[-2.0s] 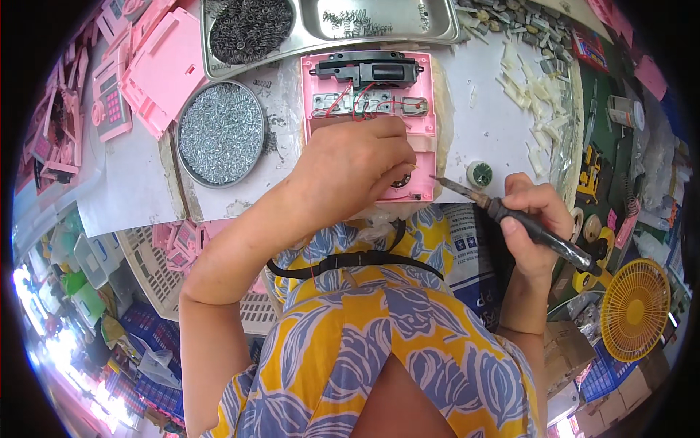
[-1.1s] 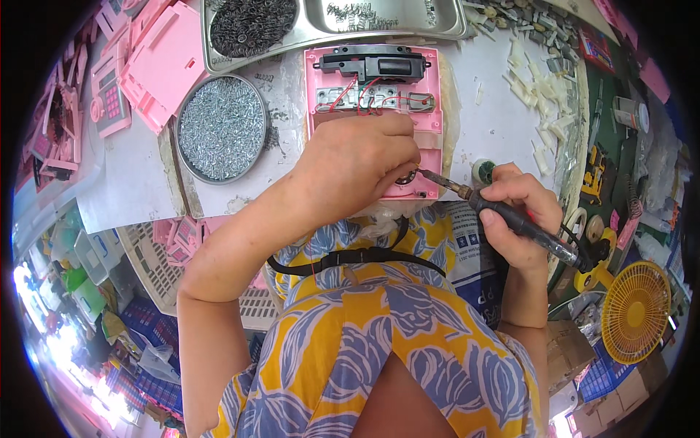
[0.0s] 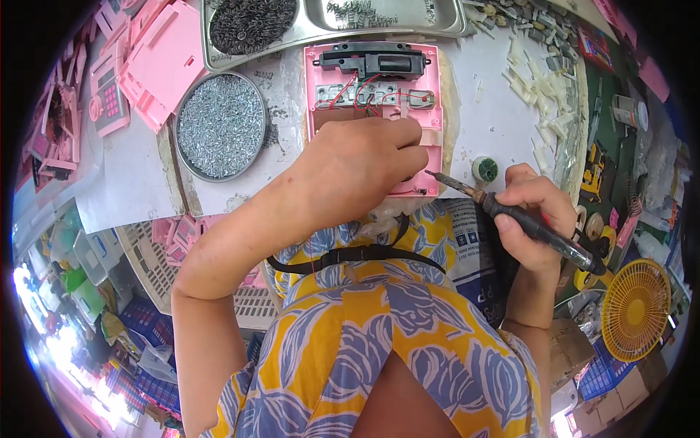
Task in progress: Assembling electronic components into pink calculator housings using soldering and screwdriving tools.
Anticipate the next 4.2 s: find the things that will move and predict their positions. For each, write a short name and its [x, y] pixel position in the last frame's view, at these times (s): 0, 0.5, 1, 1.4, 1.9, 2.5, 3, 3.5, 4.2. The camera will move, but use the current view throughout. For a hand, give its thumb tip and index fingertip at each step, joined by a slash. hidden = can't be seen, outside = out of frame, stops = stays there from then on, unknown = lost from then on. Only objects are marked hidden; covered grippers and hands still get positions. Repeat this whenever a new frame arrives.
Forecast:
black soldering iron: [521, 218] [515, 220] [540, 221] [635, 274] hidden hidden hidden hidden hidden
left hand: [389, 172]/[409, 163] [396, 177]/[405, 167] [391, 176]/[401, 169] [383, 174]/[401, 165] [339, 136]/[359, 111] [402, 118]/[425, 99] [382, 118]/[392, 98] [377, 127]/[399, 100] [353, 178]/[402, 125]
right hand: [495, 221]/[501, 197] [484, 222]/[490, 197] [522, 222]/[530, 197] [641, 256]/[641, 254] [620, 230]/[615, 212] [417, 181]/[431, 156] [433, 102]/[450, 104] [432, 102]/[446, 107] unknown

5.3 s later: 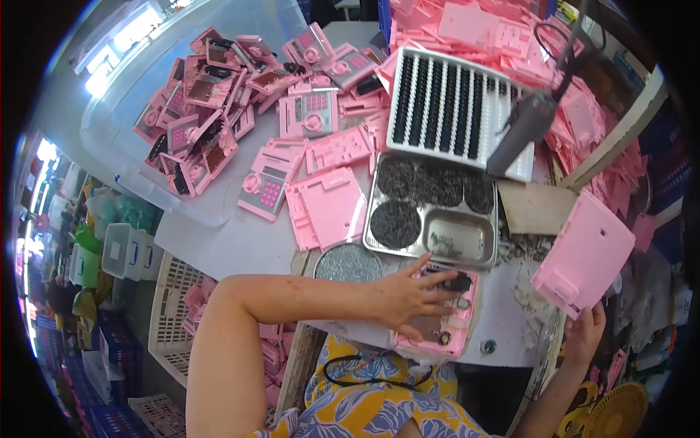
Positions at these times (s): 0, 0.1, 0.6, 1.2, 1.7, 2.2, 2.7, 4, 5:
pink plastic back cover: [583, 254] [581, 246] [486, 247] [466, 246] [445, 301] stops
grey electric screwdriver: [524, 127] [524, 127] [524, 127] hidden hidden hidden [504, 174] [508, 319] [506, 337]
left hand: [419, 335]/[454, 306] [423, 334]/[458, 297] [464, 255]/[488, 186] [441, 272]/[433, 227] [424, 318]/[418, 269] [403, 318]/[400, 290] [358, 279]/[354, 275] [438, 342]/[440, 331] [448, 348]/[455, 338]
right hand: [589, 299]/[588, 284] [590, 300]/[591, 284] [526, 278]/[519, 266] [490, 299]/[516, 254] [461, 338]/[476, 305] [450, 336]/[457, 300] [546, 157]/[549, 136] [508, 347]/[520, 318] [513, 368]/[518, 341]

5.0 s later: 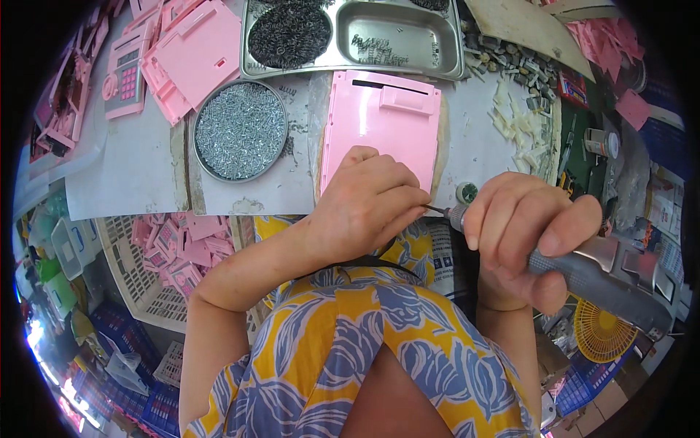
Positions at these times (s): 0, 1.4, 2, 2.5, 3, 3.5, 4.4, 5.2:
grey electric screwdriver: [569, 266] [583, 216] [595, 121] [549, 74] [541, 123] outside [377, 59] [395, 41]
left hand: [415, 214]/[423, 200] [399, 186]/[399, 177] [398, 152]/[376, 151] [392, 167]/[380, 158] [382, 160]/[371, 147] [257, 129]/[249, 128] [330, 151]/[324, 138] [257, 112]/[247, 116]
right hand: [552, 307]/[558, 244] [567, 265]/[566, 190] [555, 93]/[553, 75] [478, 58]/[480, 41] [518, 156]/[490, 84] [353, 11]/outside [330, 97]/[331, 53] [300, 99]/[312, 74]

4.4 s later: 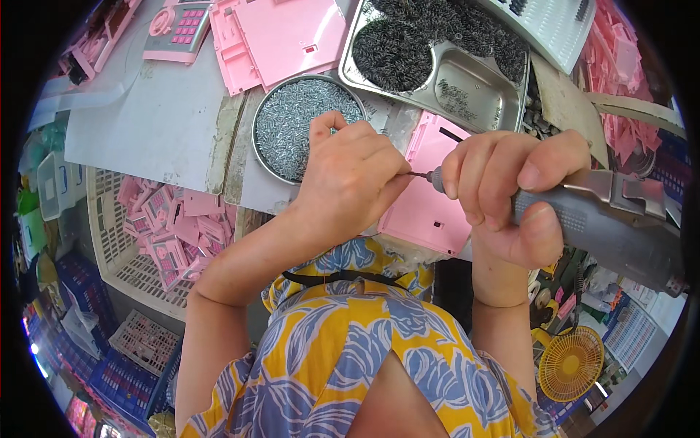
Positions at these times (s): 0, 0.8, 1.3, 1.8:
grey electric screwdriver: [574, 217] [533, 149] [563, 263] [520, 296]
left hand: [397, 183]/[400, 171] [326, 115]/[314, 115] [394, 206]/[391, 200] [368, 207]/[392, 203]
right hand: [543, 220]/[532, 169] [434, 148]/[446, 127] [542, 279]/[533, 214] [439, 296]/[459, 258]

